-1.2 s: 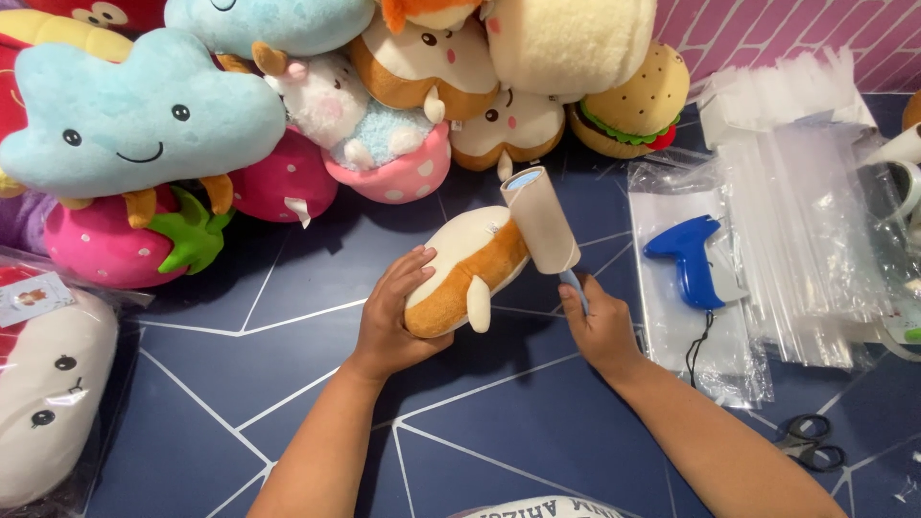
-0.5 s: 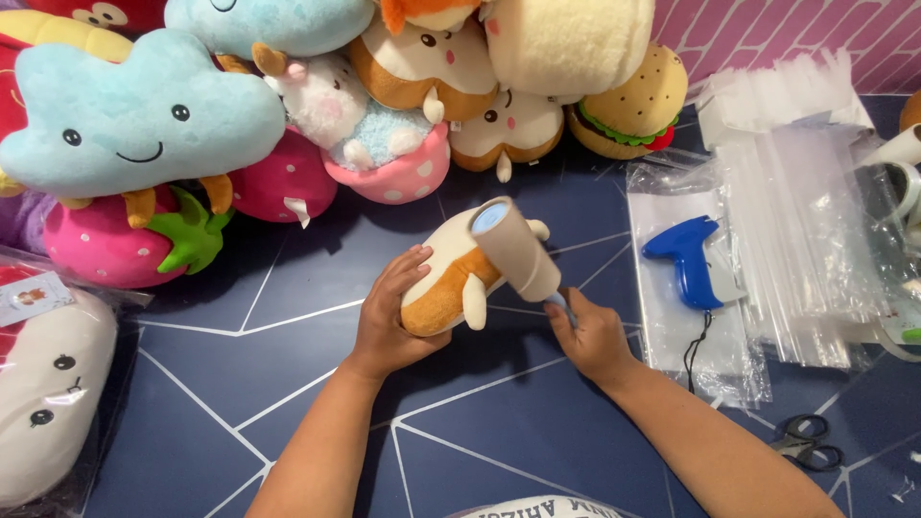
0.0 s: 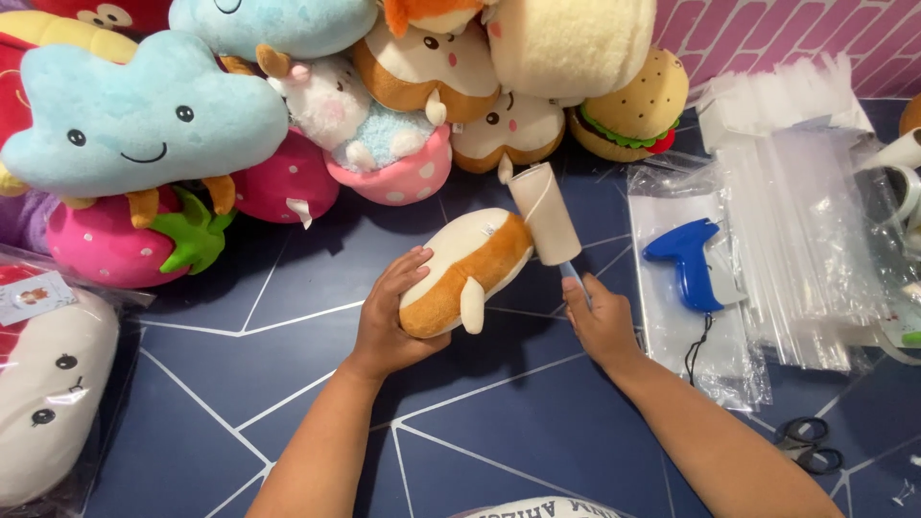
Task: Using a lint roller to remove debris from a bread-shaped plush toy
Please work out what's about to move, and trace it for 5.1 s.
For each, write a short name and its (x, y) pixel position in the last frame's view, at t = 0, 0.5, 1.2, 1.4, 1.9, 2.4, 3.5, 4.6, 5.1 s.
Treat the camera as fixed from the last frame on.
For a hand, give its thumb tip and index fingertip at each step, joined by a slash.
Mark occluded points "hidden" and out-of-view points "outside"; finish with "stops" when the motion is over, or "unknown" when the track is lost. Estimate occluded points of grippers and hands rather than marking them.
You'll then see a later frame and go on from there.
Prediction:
lint roller with blue handle: (548, 222) (474, 324) (452, 332) (477, 295) (472, 308) (541, 222) (519, 246) (500, 272) (502, 268)
right hand: (568, 280)/(567, 310) (523, 352)/(532, 328) (508, 355)/(518, 332) (525, 337)/(532, 314) (516, 343)/(522, 319) (564, 287)/(568, 293) (550, 302)/(553, 293) (533, 315)/(541, 303) (536, 311)/(543, 307)

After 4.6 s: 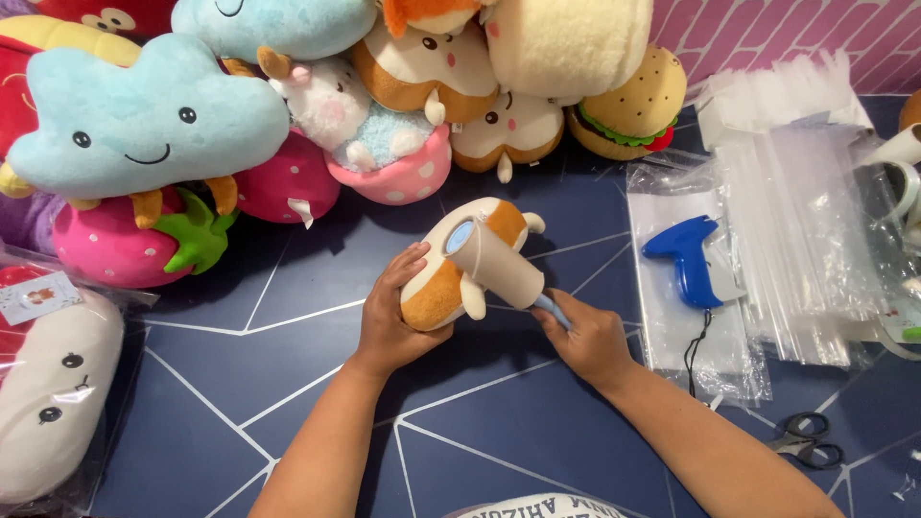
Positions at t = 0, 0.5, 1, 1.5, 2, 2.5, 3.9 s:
lint roller with blue handle: (501, 269) (504, 266) (508, 262) (497, 276) (509, 260) (528, 241) (504, 248)
left hand: (458, 312)/(426, 264) (458, 314)/(427, 266) (457, 310)/(424, 264) (456, 310)/(422, 264) (457, 311)/(417, 262) (456, 310)/(416, 263) (402, 266)/(394, 244)
right hand: (534, 312)/(542, 300) (537, 309)/(544, 304) (542, 307)/(549, 313) (533, 317)/(543, 314) (540, 311)/(553, 318) (552, 289)/(562, 312) (540, 303)/(552, 303)

